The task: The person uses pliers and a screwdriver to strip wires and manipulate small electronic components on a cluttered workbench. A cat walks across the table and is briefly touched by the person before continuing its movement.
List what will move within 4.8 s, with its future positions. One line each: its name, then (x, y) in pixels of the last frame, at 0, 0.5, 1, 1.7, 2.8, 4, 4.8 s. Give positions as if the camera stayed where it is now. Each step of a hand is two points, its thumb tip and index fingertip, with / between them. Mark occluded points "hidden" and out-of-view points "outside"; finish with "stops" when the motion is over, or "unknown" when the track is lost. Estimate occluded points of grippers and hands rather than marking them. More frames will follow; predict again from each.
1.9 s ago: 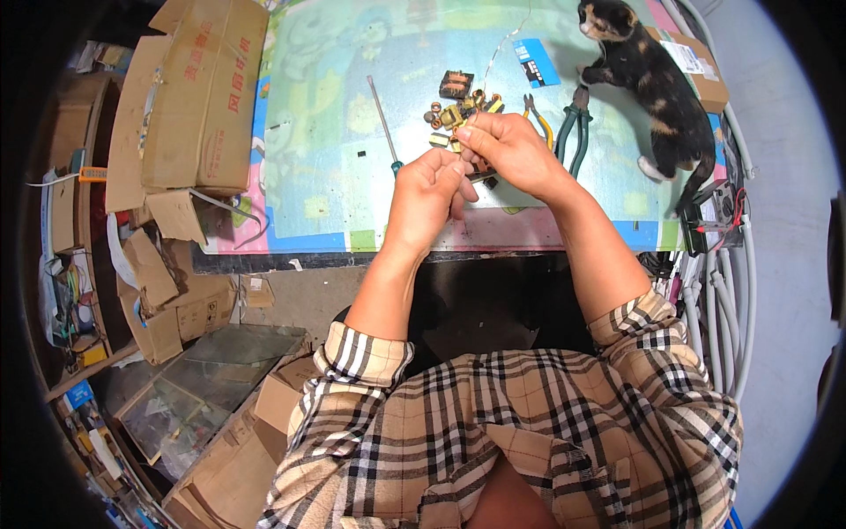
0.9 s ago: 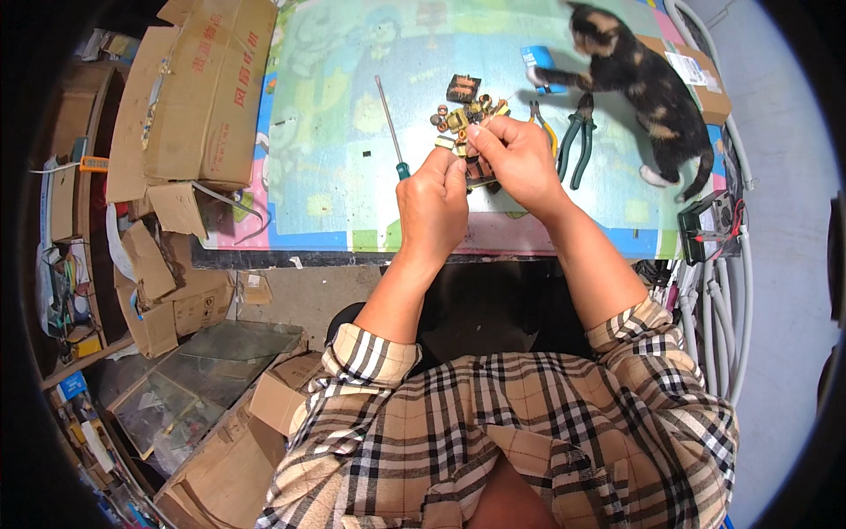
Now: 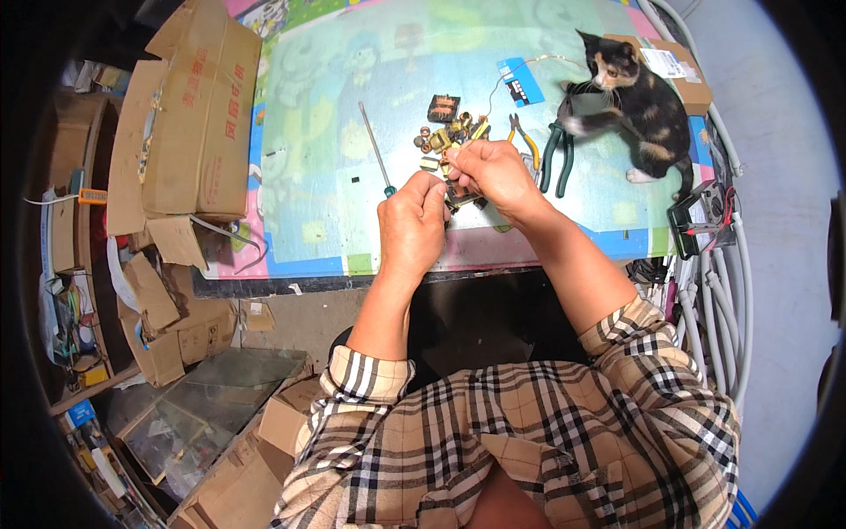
thin copper wire: (497, 86) (493, 81) (530, 136) (527, 122) (275, 121) (270, 130) (273, 159)
small dark ring-shaped coil core: (448, 155) (468, 134) hidden hidden hidden hidden hidden
left hand: (440, 186)/(444, 194) (444, 200)/(446, 213) (440, 213)/(441, 224) (399, 214)/(401, 229) (295, 174)/(299, 180) (270, 181)/(273, 179) (298, 193)/(294, 178)
right hand: (451, 152)/(451, 171) (471, 132)/(471, 152) (530, 92)/(523, 113) (562, 91)/(554, 102) (529, 109)/(523, 111) (524, 126)/(532, 132) (528, 152)/(528, 153)

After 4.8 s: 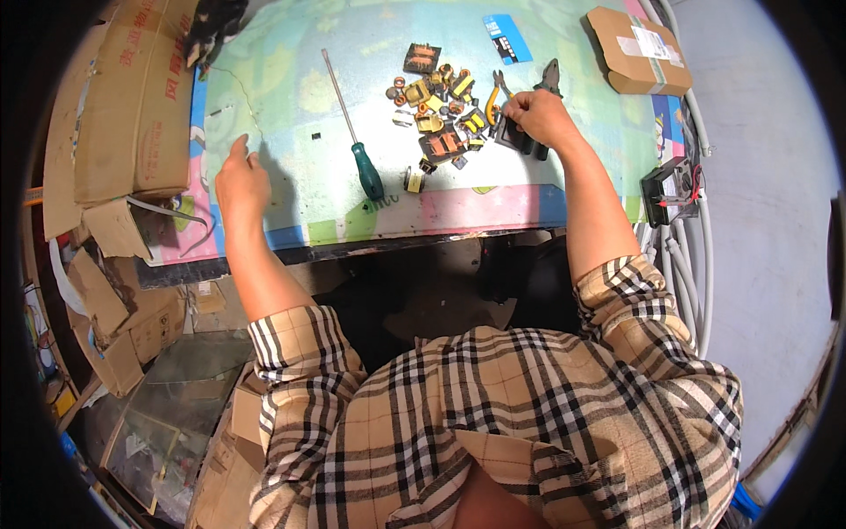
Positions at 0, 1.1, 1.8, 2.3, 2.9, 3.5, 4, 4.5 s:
left hand: (250, 155)/(245, 137) (331, 152)/(327, 133) (370, 148)/(365, 129) (424, 136)/(424, 128) (416, 125)/(419, 114) (411, 125)/(413, 128) (417, 124)/(422, 124) (418, 127)/(415, 122)
right hand: (509, 111)/(509, 111) (506, 115)/(504, 108) (490, 124)/(490, 117) (433, 130)/(434, 128) (438, 121)/(430, 110) (433, 127)/(424, 116) stops

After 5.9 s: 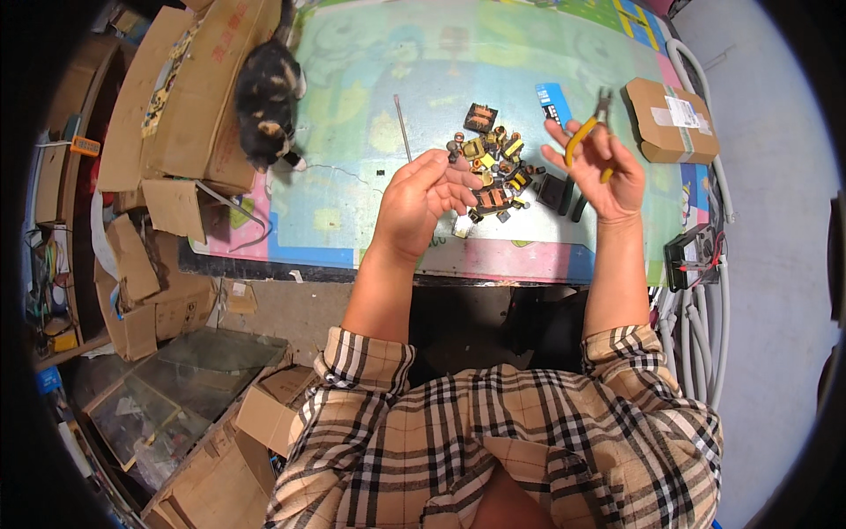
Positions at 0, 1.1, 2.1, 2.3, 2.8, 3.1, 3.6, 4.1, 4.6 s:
yellow-handled pliers: (594, 128) (476, 163) (482, 169) (480, 170) (478, 175) (476, 179) (485, 172) (471, 188) (473, 184)
small dark ring-shaped coil core: (451, 157) (438, 147) (446, 153) (445, 153) (443, 154) (439, 153) (435, 151) (437, 145) (442, 145)
left hand: (437, 154)/(464, 164) (434, 149)/(446, 154) (443, 159)/(450, 169) (443, 158)/(448, 170) (444, 160)/(441, 165) (441, 160)/(439, 164) (419, 151)/(445, 159) (420, 147)/(449, 147) (428, 149)/(458, 147)
right hand: (615, 131)/(608, 157) (506, 191)/(482, 161) (483, 191)/(492, 177) (480, 193)/(492, 178) (475, 202)/(489, 189) (471, 203)/(489, 191) (478, 191)/(489, 201) (474, 197)/(465, 223) (476, 189)/(466, 216)

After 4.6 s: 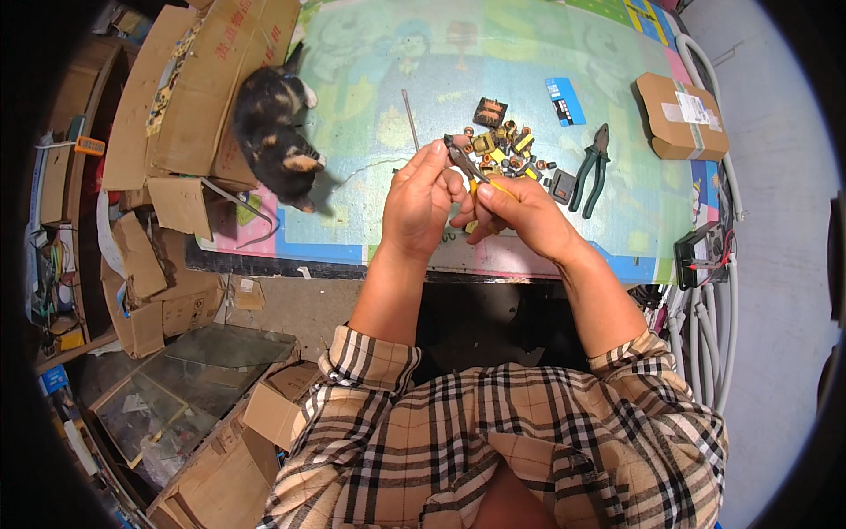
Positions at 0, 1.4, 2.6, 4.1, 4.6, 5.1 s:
small dark ring-shaped coil core: (448, 140) (448, 149) (458, 152) (455, 150) (454, 154) (456, 158)
left hand: (435, 144)/(465, 143) (442, 154)/(457, 135) (451, 158)/(452, 145) (456, 158)/(454, 148) stops
right hand: (483, 185)/(474, 213) (487, 188)/(499, 180) (487, 197)/(500, 187) (482, 200)/(497, 190) (481, 190)/(504, 194) (483, 194)/(506, 199)

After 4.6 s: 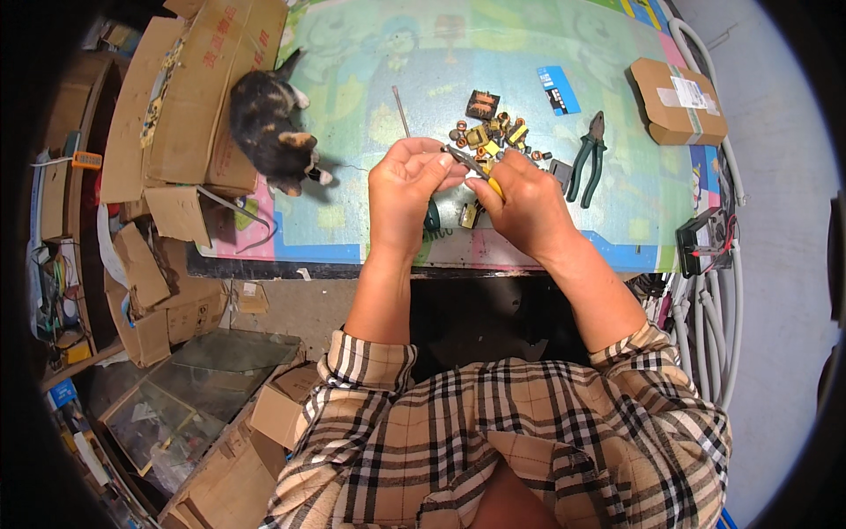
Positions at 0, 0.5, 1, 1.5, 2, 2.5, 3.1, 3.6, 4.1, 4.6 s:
yellow-handled pliers: (484, 173) (484, 179) (481, 176) (485, 180) (485, 175) (498, 161) (491, 168) (488, 174) stops
right hand: (473, 185)/(497, 188) (475, 189)/(499, 194) (475, 185)/(496, 213) (490, 172)/(505, 211) (483, 179)/(497, 213) (494, 165)/(503, 198) (487, 173)/(500, 208) (496, 163)/(512, 201) (488, 176)/(484, 195) (488, 190)/(485, 177)

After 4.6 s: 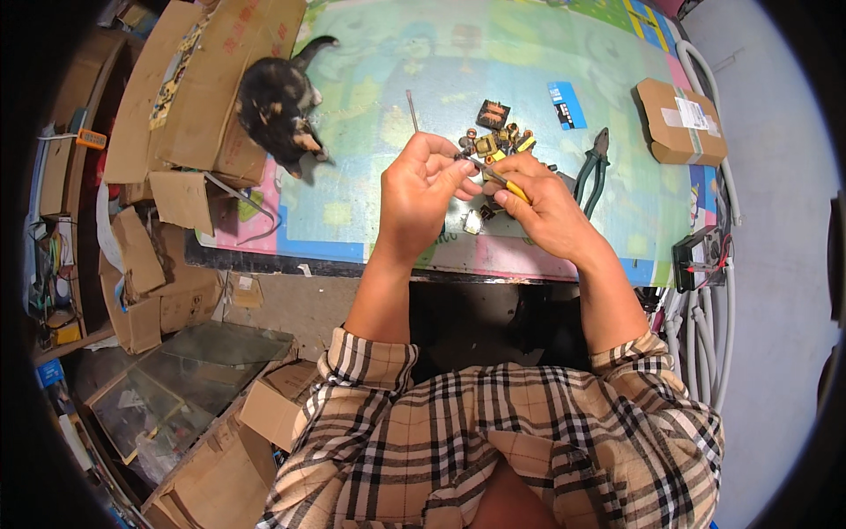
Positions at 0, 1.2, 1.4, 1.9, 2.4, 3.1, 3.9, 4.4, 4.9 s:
yellow-handled pliers: (496, 176) (505, 187) (504, 189) (501, 179) (504, 172) (509, 157) (532, 158) (506, 204) (489, 211)
small dark ring-shaped coil core: (463, 155) (468, 163) (467, 165) (467, 153) (472, 145) (477, 129) hidden hidden hidden
left hand: (466, 163)/(459, 156) (461, 163)/(463, 160) (457, 163)/(463, 162) (453, 152)/(460, 156) (458, 147)/(464, 154) (454, 130)/(463, 138) (447, 135)/(457, 122) (448, 145)/(454, 130) (436, 141)/(445, 129)
right hand: (500, 196)/(496, 183) (494, 196)/(518, 208) (496, 192)/(516, 218) (497, 181)/(506, 215) (498, 177)/(503, 208) (509, 156)/(508, 188) (524, 170)/(520, 161) (532, 215)/(511, 204) (497, 230)/(494, 237)

